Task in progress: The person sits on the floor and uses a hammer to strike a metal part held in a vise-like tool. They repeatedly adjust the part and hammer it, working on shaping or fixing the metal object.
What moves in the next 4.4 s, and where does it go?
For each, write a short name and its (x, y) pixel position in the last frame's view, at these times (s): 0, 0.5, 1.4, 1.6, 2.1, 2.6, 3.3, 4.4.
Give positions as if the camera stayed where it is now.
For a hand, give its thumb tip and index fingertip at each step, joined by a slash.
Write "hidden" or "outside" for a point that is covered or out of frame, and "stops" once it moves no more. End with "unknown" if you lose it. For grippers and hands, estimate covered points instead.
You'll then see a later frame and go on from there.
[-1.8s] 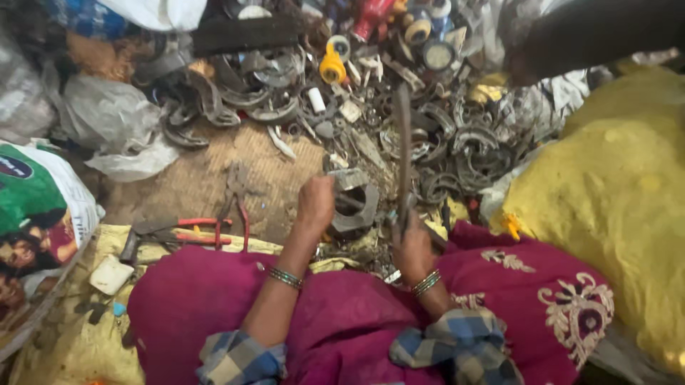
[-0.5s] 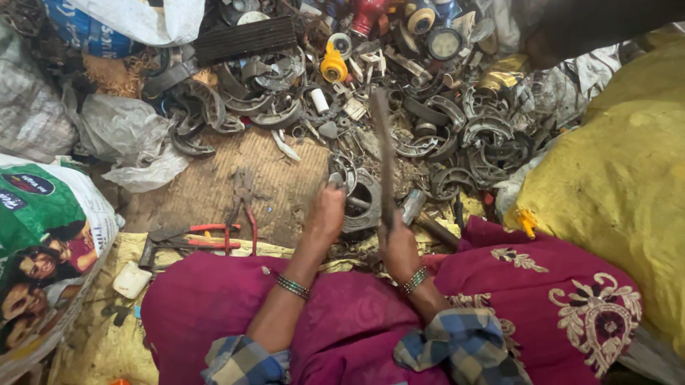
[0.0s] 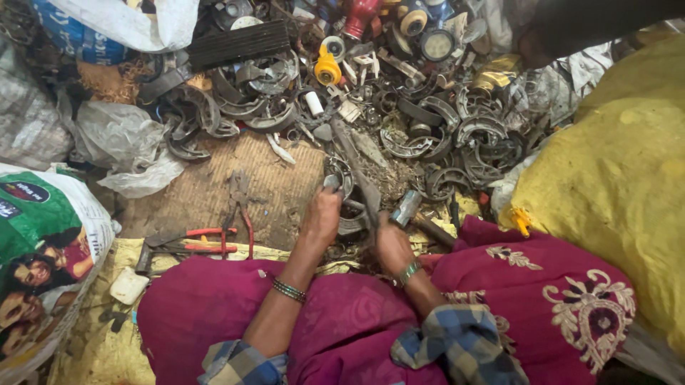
long knife with black handle: (365, 187) (373, 193) (404, 188) (405, 178) (392, 199) stops
curved metal brake shoe: (338, 176) (341, 180) (183, 136) hidden hidden hidden hidden hidden
left hand: (335, 201)/(342, 197) (335, 200)/(341, 195) (195, 164)/(184, 155) outside (236, 117)/(178, 83) (304, 163)/(284, 148) (319, 159)/(304, 145) (326, 160)/(315, 147)
right hand: (373, 228)/(384, 217) (374, 226)/(386, 212) (398, 210)/(405, 196) (398, 208)/(401, 195) (455, 195)/(454, 175) (493, 123)/(499, 114) (431, 155)/(426, 130) (459, 108)/(460, 115)

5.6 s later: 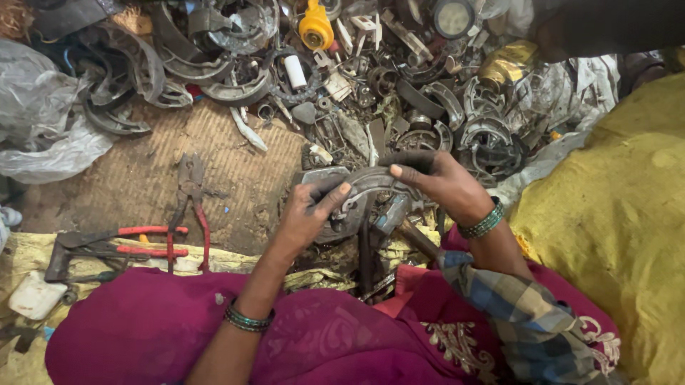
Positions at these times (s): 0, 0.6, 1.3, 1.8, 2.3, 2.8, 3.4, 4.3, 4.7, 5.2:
wooden-handled hammer: (410, 231) (410, 231) (410, 231) (410, 231) (405, 239) (402, 236) (397, 212) (441, 187) (400, 187) (365, 208)
curved metal brake shoe: (369, 184) (375, 186) (358, 192) (337, 194) (336, 202) (324, 196) (324, 182) (324, 163) (324, 168) (319, 172)
left hand: (346, 189)/(349, 180) (351, 200)/(356, 188) (348, 208)/(349, 182) (307, 211)/(318, 209) (309, 218)/(317, 199) (323, 228)/(311, 209) (311, 212)/(309, 191) (319, 202)/(322, 198) (320, 208)/(321, 202) (312, 209)/(315, 200)
right hand: (393, 171)/(385, 167) (398, 168)/(385, 164) (396, 171)/(385, 155) (384, 184)/(387, 166) (405, 239)/(420, 231) (398, 233)/(406, 228) (397, 218)/(407, 204) (439, 196)/(433, 178) (397, 191)/(394, 184) (360, 202)/(361, 189)

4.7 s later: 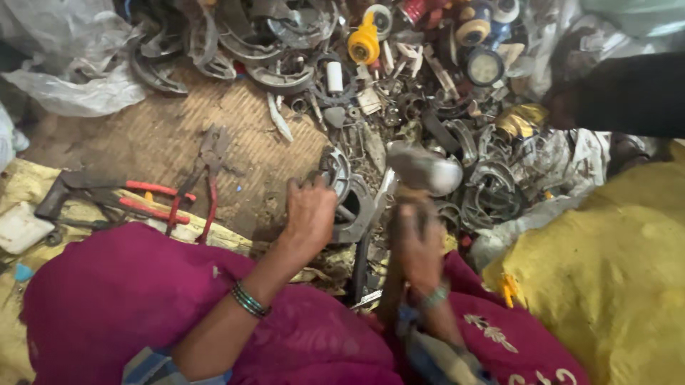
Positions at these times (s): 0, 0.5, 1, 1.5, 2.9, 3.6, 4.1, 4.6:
wooden-handled hammer: (412, 203) (371, 218) (378, 210) (370, 216) (418, 215) (458, 224) (424, 221) (388, 222)
right hand: (405, 208)/(402, 202) (365, 212)/(368, 201) (370, 210)/(371, 206) (359, 217)/(367, 213) (415, 224)/(410, 211) (457, 239)/(448, 220) (420, 240)/(435, 218) (382, 228)/(386, 222)

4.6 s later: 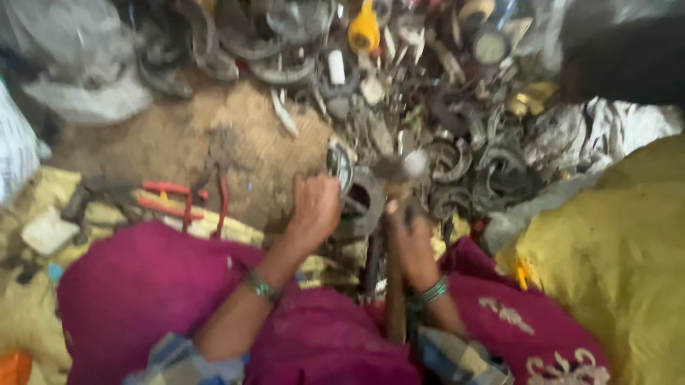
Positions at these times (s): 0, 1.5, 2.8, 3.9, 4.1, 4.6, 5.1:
wooden-handled hammer: (398, 203) (376, 212) (399, 215) (382, 217) (462, 214) (387, 214) (401, 229)
left hand: (329, 197)/(331, 199) (318, 199)/(321, 202) (331, 197)/(333, 197) (342, 191)/(340, 190) (336, 193)/(336, 192) (328, 197)/(329, 194) (340, 188)/(333, 178)
right hand: (392, 209)/(397, 204) (369, 210)/(369, 202) (391, 218)/(401, 204) (371, 213)/(379, 207) (456, 231)/(450, 208) (386, 211)/(379, 210) (395, 200)/(392, 198)

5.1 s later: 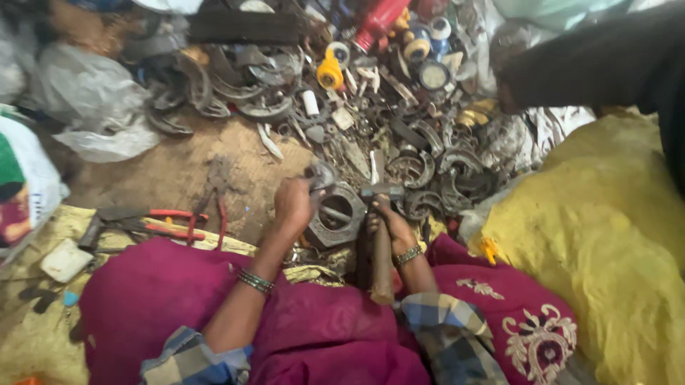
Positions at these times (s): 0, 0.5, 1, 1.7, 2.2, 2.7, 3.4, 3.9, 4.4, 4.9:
wooden-handled hammer: (382, 225) (381, 226) (377, 228) (376, 226) (379, 226) (406, 194) (466, 196) (430, 193) (372, 210) (360, 214)
curved metal brake shoe: (321, 178) (323, 211) (327, 196) (329, 181) (315, 183) stops
left hand: (323, 193)/(317, 187) (312, 172)/(307, 184) (330, 177)/(295, 155) (312, 199)/(324, 166) (317, 209)/(306, 196) (301, 207)/(302, 208) (308, 207)/(310, 212) stops
right hand: (373, 200)/(371, 199) (371, 200)/(368, 203) (368, 201)/(368, 206) (367, 200)/(365, 206) (371, 204)/(369, 208) (389, 216)/(413, 188) (415, 220)/(439, 200) (402, 226)/(427, 198) (361, 236)/(377, 208) (348, 232)/(362, 208)

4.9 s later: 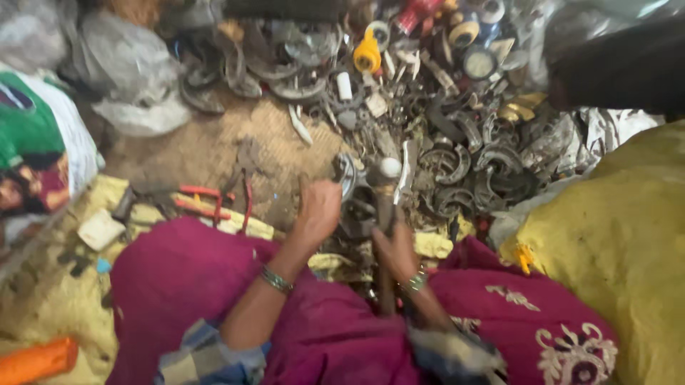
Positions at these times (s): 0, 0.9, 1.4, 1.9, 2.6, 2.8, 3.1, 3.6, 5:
wooden-handled hammer: (385, 209) (489, 197) (426, 193) (388, 211) (402, 214) (483, 197) (377, 218) (474, 211) (401, 220)
right hand: (372, 226)/(387, 202) (449, 225)/(483, 197) (407, 219)/(425, 199) (374, 223)/(390, 195) (388, 234)/(399, 213) (450, 228)/(476, 205) (372, 235)/(387, 207) (429, 225)/(453, 202) (397, 220)/(395, 219)

